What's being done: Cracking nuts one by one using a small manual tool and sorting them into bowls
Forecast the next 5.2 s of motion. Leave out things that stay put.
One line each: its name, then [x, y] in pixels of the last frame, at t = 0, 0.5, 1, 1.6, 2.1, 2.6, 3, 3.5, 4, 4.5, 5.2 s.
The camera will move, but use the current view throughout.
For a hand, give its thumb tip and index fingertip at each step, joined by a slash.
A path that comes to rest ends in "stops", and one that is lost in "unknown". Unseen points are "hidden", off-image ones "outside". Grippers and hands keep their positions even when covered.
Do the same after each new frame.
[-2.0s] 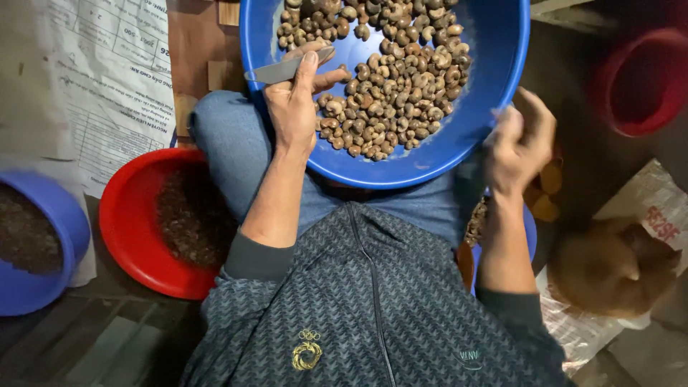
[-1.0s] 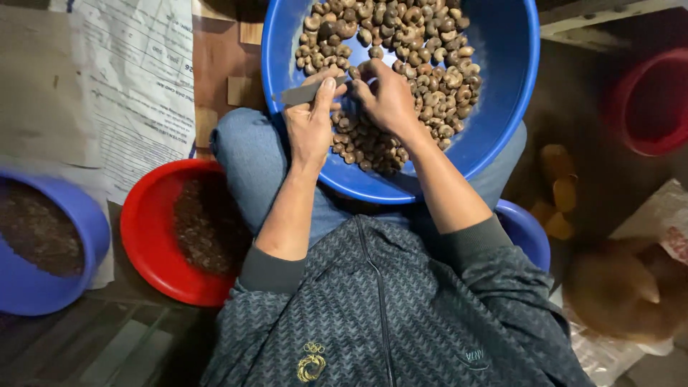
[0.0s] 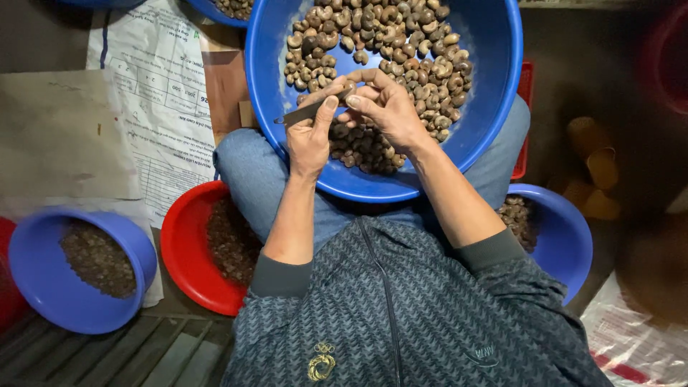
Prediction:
small metal knife: [311, 110] [311, 112] [308, 110] [309, 111] [308, 110] [306, 109] [309, 110] [310, 110] [306, 110] [296, 103] [288, 109]
left hand: [334, 103]/[339, 90] [338, 103]/[340, 90] [336, 102]/[341, 90] [337, 103]/[340, 90] [334, 102]/[337, 90] [331, 101]/[333, 90] [330, 99]/[335, 87] [332, 97]/[339, 84] [326, 95]/[334, 84] [313, 92]/[320, 81] [305, 96]/[309, 86]
right hand: [352, 101]/[350, 79] [351, 104]/[352, 81] [349, 107]/[353, 84] [348, 105]/[356, 84] [345, 108]/[350, 85] [343, 108]/[350, 89] [354, 96]/[350, 93] [353, 95]/[343, 88] [360, 95]/[353, 91] [560, 147]/[567, 141] [590, 157]/[600, 152]

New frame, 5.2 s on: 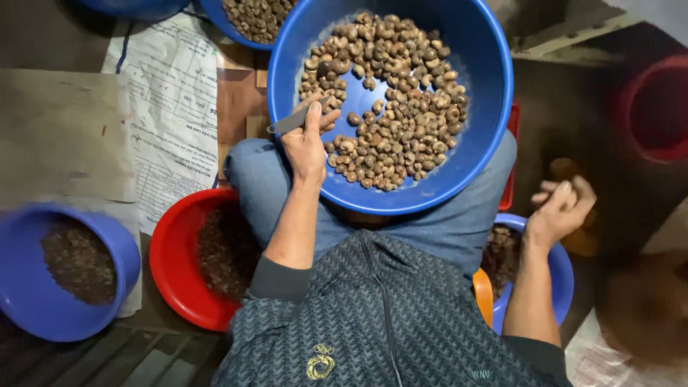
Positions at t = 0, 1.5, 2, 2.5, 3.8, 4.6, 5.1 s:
small metal knife: [298, 117] [319, 118] [323, 118] stops
left hand: [315, 107]/[319, 99] [341, 113]/[348, 105] [347, 113]/[354, 106] stops
right hand: [569, 183]/[577, 179] [356, 115]/[353, 94] [361, 120]/[359, 90] [359, 125]/[360, 97] [363, 120]/[359, 92] [360, 123]/[361, 101] [364, 117]/[361, 93]

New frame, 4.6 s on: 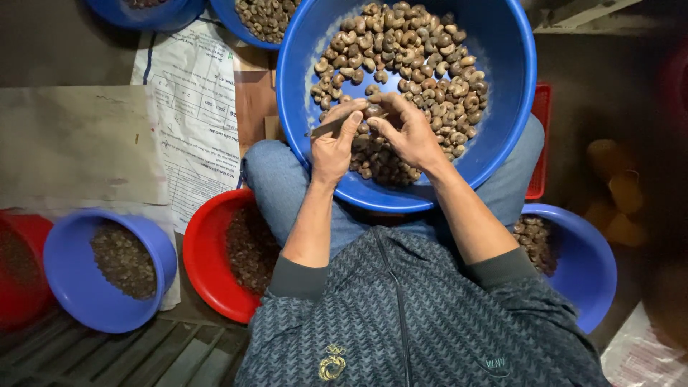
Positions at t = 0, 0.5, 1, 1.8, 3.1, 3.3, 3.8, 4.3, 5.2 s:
small metal knife: [335, 125] [335, 123] [338, 122] [334, 125] [298, 125] [284, 126] [293, 105] [333, 156] [550, 240]
brown cashew nut: [373, 111] [372, 109] [375, 108] [371, 111] [393, 113] hidden hidden hidden hidden
left hand: [358, 112]/[364, 105] [357, 113]/[365, 105] [359, 114]/[366, 104] [358, 112]/[363, 102] [313, 102]/[325, 98] [301, 108]/[310, 98] [312, 90]/[317, 79] [364, 143]/[367, 131] [550, 186]/[558, 174]
right hand: [371, 122]/[372, 100] [374, 116]/[371, 92] [378, 115]/[371, 92] [374, 124]/[369, 101] [384, 124]/[388, 108] [474, 119]/[477, 102] [570, 237]/[574, 234] [672, 232]/[687, 214] [662, 244]/[652, 219]

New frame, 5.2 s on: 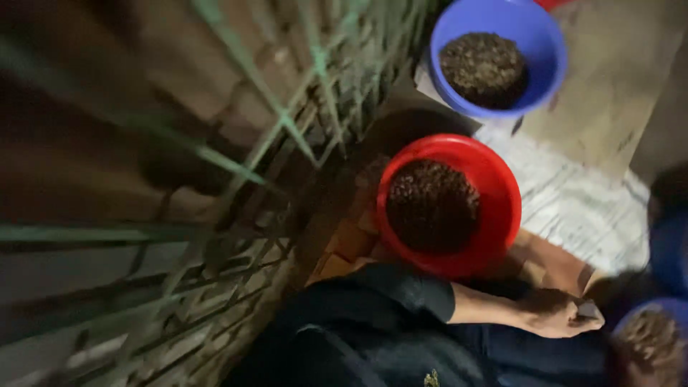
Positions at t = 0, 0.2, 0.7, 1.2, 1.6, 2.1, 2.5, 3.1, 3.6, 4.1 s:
small metal knife: [586, 310] [584, 344] [594, 225] [414, 114] [421, 111] [429, 102] [455, 112] [449, 112] [453, 113] [443, 111]
left hand: [609, 262]/[617, 254] [618, 243]/[627, 232] [618, 205]/[626, 188] [440, 107]/[445, 94] [445, 103]/[450, 91] [456, 98]/[464, 90] [482, 109]/[489, 106] [482, 110]/[491, 104] [483, 110]/[493, 104] [473, 107]/[479, 101]
right hand: [635, 339]/[635, 316] [643, 325]/[650, 311] [607, 254]/[612, 257] [551, 148]/[542, 141] [471, 141]/[469, 123] [445, 129]/[443, 119] [487, 114]/[490, 100] [488, 117]/[485, 103] [492, 117]/[489, 103] [478, 117]/[478, 98]

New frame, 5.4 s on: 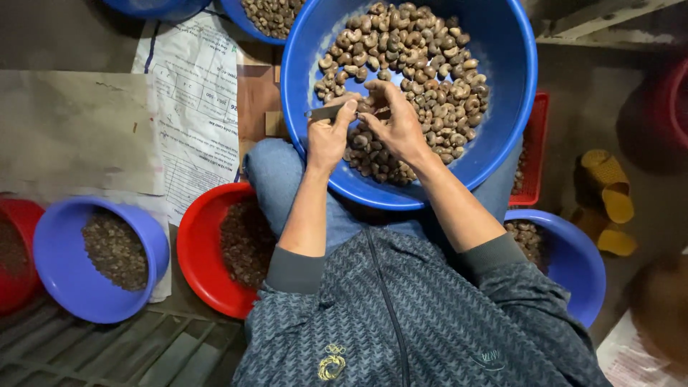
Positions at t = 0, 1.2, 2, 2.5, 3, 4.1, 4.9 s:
small metal knife: [331, 111] [312, 105] [304, 105] [314, 108] [317, 111] [329, 111] [324, 114]
left hand: [354, 102]/[358, 97] [333, 96]/[337, 91] [317, 92]/[325, 78] [330, 94]/[336, 89] [338, 100]/[343, 91] [349, 102]/[354, 93] [345, 102]/[351, 92]
right hand: [361, 114]/[367, 85] [540, 212]/[551, 204] [351, 129]/[342, 114] [355, 110]/[358, 100] [356, 100]/[360, 84] [359, 110]/[366, 84] [366, 103]/[364, 88]

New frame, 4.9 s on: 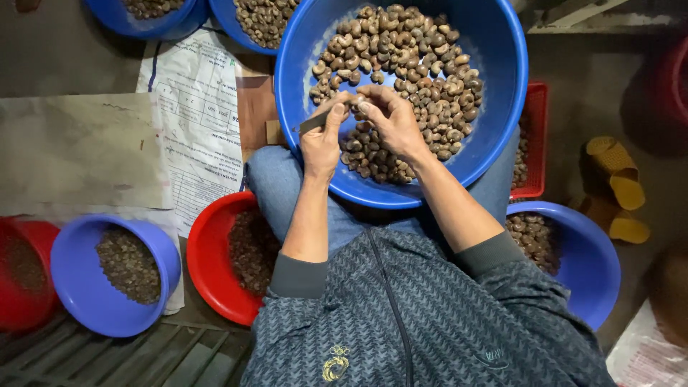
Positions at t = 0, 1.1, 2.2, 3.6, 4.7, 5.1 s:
small metal knife: [320, 119] [328, 120] [304, 116] [300, 114] [324, 120] [324, 121]
left hand: [340, 106]/[345, 96] [352, 109]/[357, 101] [317, 103]/[326, 95] [308, 98]/[318, 85] [341, 109]/[352, 102] [344, 109]/[354, 104]
right hand: [361, 105]/[359, 91] [362, 109]/[365, 93] [553, 223]/[566, 225] [372, 106]/[369, 101] [371, 104]/[370, 95] [363, 115]/[363, 92]

